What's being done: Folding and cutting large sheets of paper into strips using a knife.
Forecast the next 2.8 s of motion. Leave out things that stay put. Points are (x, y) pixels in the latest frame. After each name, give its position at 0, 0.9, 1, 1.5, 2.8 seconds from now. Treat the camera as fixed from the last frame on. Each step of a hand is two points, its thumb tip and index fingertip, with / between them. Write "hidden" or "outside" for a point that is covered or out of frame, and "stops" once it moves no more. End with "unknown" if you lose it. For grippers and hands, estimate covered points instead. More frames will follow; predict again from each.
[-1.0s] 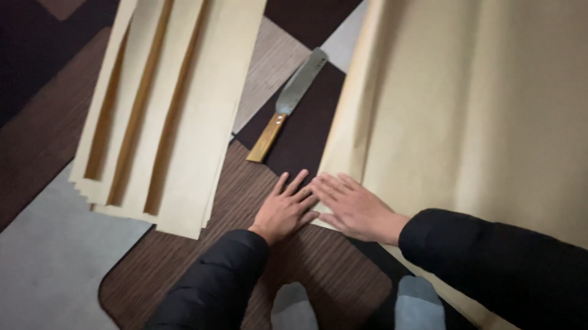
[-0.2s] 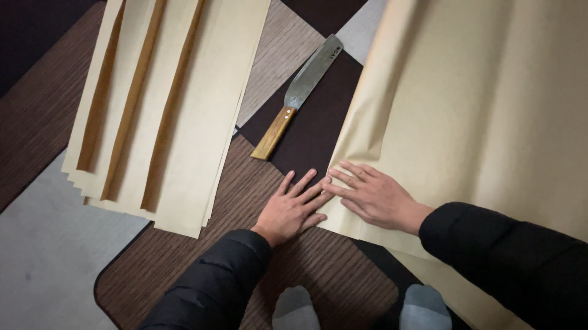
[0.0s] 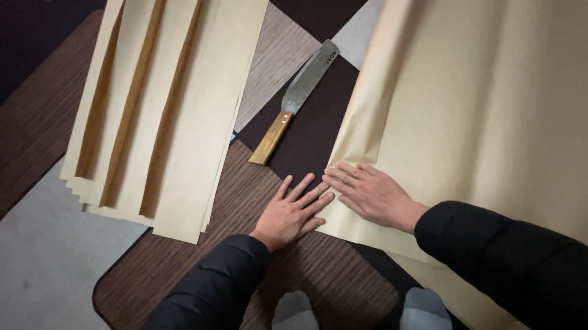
large sheet of brown paper: (464, 136) (455, 114) (452, 113) (443, 107) (423, 84)
left hand: (324, 222)/(333, 194) (319, 217)/(327, 187) (317, 218)/(325, 189) (335, 135)/(342, 112) (334, 138)/(338, 115)
right hand: (340, 198)/(324, 177) (336, 115)/(340, 85) (338, 102)/(339, 77) (341, 98)/(343, 71) outside

